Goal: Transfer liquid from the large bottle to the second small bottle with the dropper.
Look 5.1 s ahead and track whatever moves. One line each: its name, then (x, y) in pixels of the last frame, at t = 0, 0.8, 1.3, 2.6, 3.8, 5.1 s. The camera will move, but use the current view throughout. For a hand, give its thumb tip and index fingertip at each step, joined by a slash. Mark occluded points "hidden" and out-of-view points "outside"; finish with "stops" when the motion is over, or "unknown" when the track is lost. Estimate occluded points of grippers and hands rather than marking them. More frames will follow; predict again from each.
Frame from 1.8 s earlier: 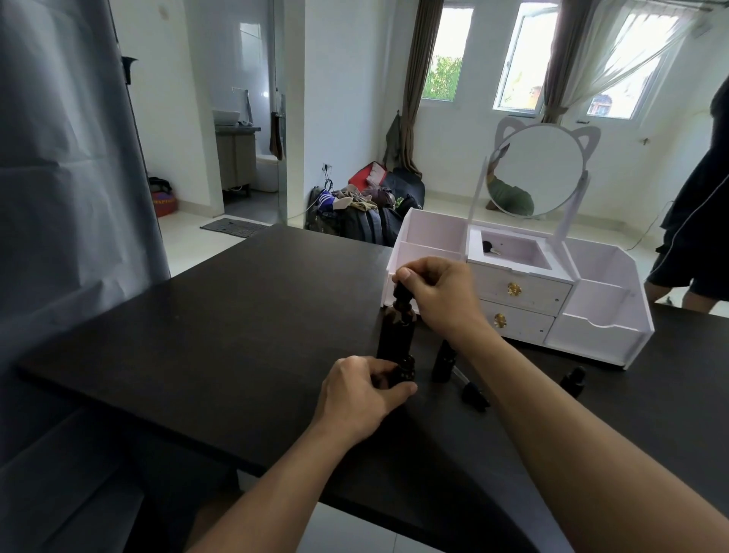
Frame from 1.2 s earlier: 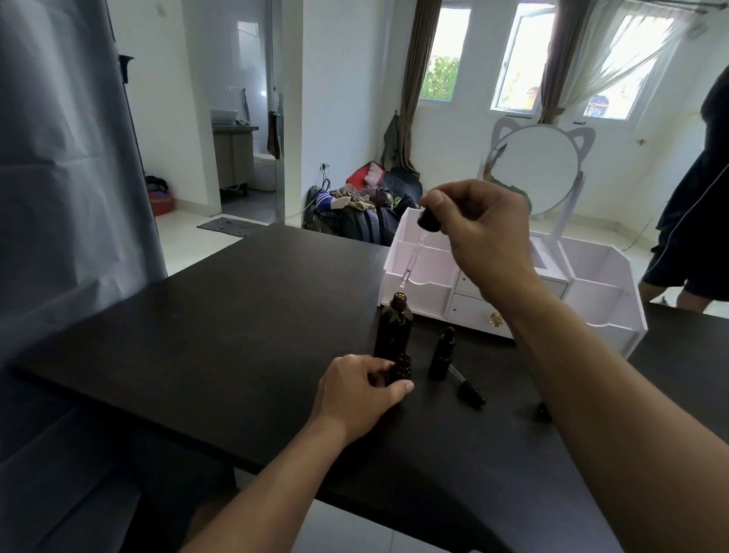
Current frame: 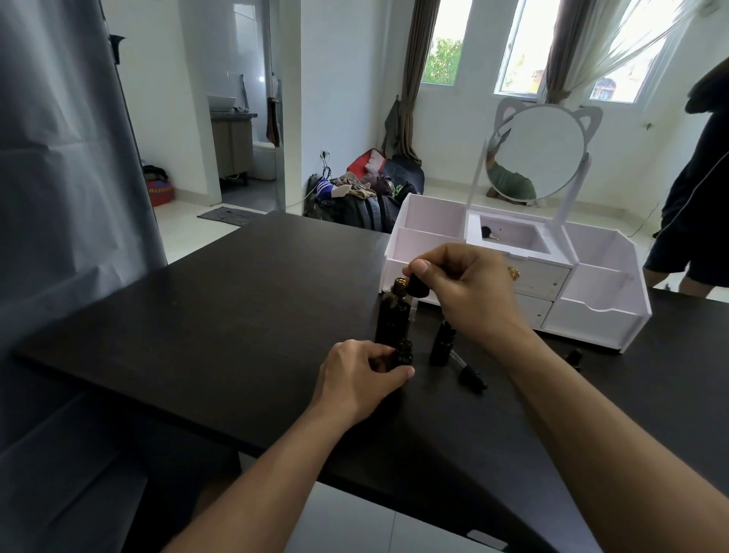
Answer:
large dropper with black cap: (418, 290) (433, 242) (412, 242) (408, 253) (417, 285) (418, 217)
right hand: (414, 264)/(408, 267) (435, 213)/(430, 216) (410, 217)/(406, 219) (406, 229)/(406, 234) (406, 253)/(413, 266) (411, 183)/(415, 189)

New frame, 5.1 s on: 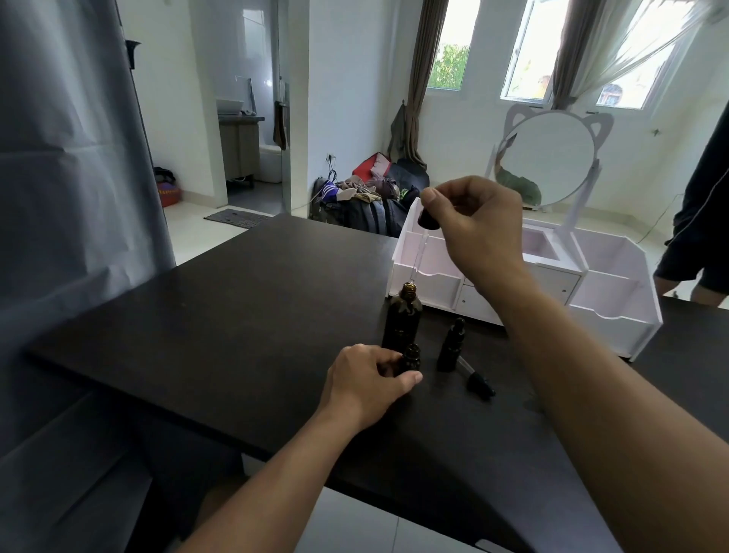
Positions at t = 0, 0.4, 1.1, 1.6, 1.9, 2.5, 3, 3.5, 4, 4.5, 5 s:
large dropper with black cap: (428, 222) (418, 235) (409, 289) (415, 272) (434, 229) (432, 278) (426, 289) (426, 292) (438, 220) (410, 276) (409, 290)
right hand: (422, 189)/(425, 194) (411, 204)/(414, 211) (404, 265)/(400, 268) (410, 247)/(410, 252) (429, 195)/(435, 205) (420, 245)/(429, 255) (418, 258)/(425, 270) (414, 259)/(423, 273) (432, 184)/(437, 194) (405, 252)/(398, 258) (406, 263)/(398, 267)

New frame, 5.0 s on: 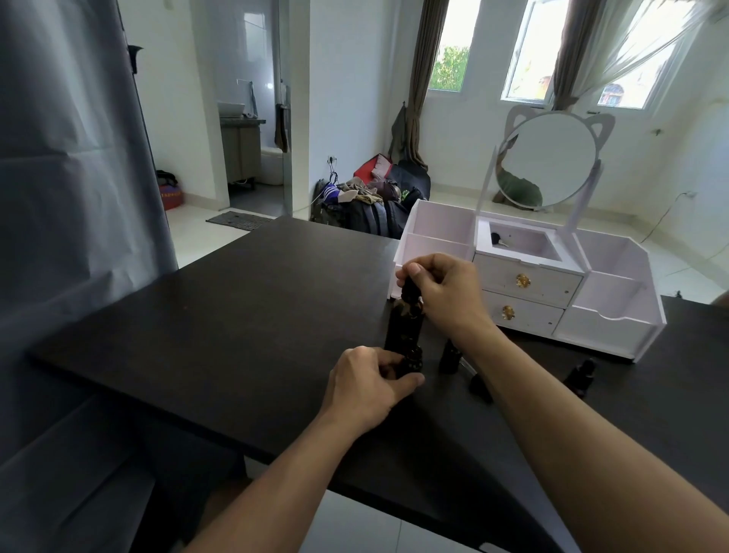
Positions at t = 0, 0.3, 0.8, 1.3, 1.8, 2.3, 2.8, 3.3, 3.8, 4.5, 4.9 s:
large dropper with black cap: (411, 292) (411, 290) (434, 231) (431, 270) (426, 291) (427, 292) (445, 234) (433, 225) (416, 263) (411, 292) (415, 272)
right hand: (408, 265)/(400, 269) (402, 265)/(403, 269) (425, 199)/(440, 209) (417, 238)/(433, 249) (412, 260)/(429, 274) (413, 261)/(426, 273) (437, 200)/(448, 211) (424, 189)/(434, 201) (406, 234)/(412, 243) (406, 265)/(404, 272) (409, 249)/(410, 253)

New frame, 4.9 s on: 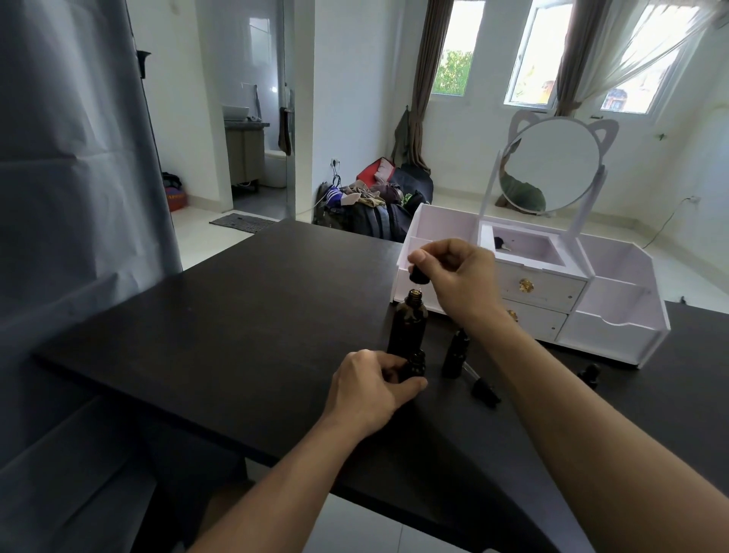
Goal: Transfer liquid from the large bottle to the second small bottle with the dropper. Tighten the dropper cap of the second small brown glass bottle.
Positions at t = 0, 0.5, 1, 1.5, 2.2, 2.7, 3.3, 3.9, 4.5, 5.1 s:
large dropper with black cap: (419, 276) (439, 245) (434, 291) (438, 294) (455, 249) (429, 265) (416, 294) stops
small dropper with black cap: (482, 389) (482, 389) (482, 389) (482, 389) (482, 389) (482, 389) (482, 389) (494, 377) (455, 337) (419, 351)
right hand: (413, 253)/(414, 256) (433, 211)/(439, 218) (426, 263)/(431, 270) (433, 267)/(436, 275) (455, 218)/(457, 223) (425, 239)/(428, 245) (434, 274)/(441, 265) (480, 376)/(490, 364) (448, 336)/(439, 321) (430, 352)/(405, 339)

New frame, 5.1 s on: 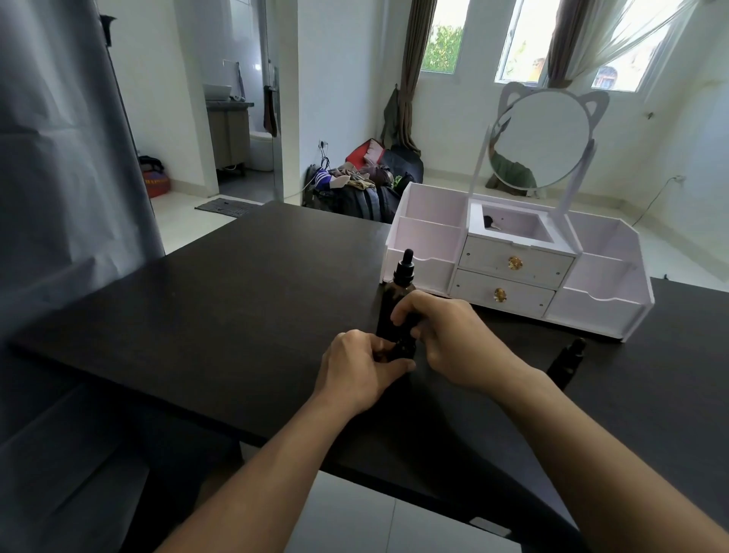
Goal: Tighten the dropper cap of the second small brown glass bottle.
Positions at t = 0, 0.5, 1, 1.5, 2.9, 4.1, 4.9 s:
small brown glass bottle: (401, 353) (402, 354) (403, 354) (404, 357) (461, 368) (499, 351) (499, 351)
small dropper with black cap: (408, 330) (410, 330) (413, 330) (415, 330) (467, 346) (506, 329) (506, 329)
small brown glass bottle: (562, 371) (562, 371) (562, 371) (562, 371) (562, 371) (562, 371) (489, 381)
small dropper with black cap: (575, 350) (575, 350) (575, 350) (575, 350) (575, 350) (575, 350) (498, 360)
left hand: (413, 360)/(400, 350) (414, 362)/(403, 351) (416, 362)/(404, 350) (416, 364)/(405, 350) (472, 373)/(458, 363) (570, 381)/(549, 372) (503, 385)/(483, 376)
right hand: (419, 330)/(393, 317) (399, 332)/(405, 293) (403, 332)/(407, 290) (408, 338)/(404, 288) (498, 438)/(489, 383) (584, 377)/(592, 349) (538, 402)/(531, 356)

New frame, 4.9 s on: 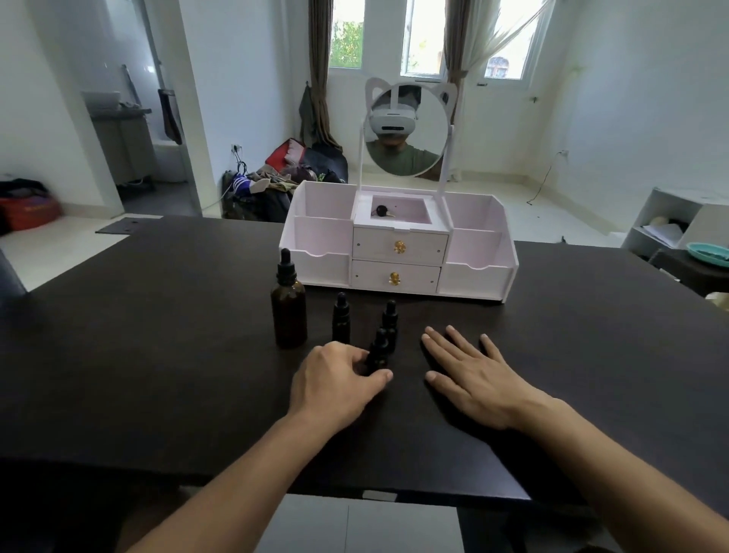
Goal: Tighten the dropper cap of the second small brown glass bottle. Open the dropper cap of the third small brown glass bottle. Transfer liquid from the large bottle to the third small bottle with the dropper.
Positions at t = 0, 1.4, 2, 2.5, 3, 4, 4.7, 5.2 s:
small brown glass bottle: (377, 361) (299, 358) (299, 358) (298, 358) (299, 359) (299, 355) stops
small dropper with black cap: (380, 341) (296, 331) (294, 331) (295, 333) (295, 327) (364, 351) (362, 353) (360, 355)
left hand: (391, 363)/(377, 358) (310, 357)/(301, 354) (309, 359)/(301, 351) (310, 357)/(301, 353) (308, 358)/(298, 357) (311, 354)/(296, 343) stops
right hand: (427, 371)/(422, 330) (291, 334)/(278, 323) (306, 333)/(280, 335) (304, 337)/(280, 333) (288, 332)/(287, 327) (357, 355)/(364, 348) (323, 302)/(330, 292) (273, 247)/(275, 255)

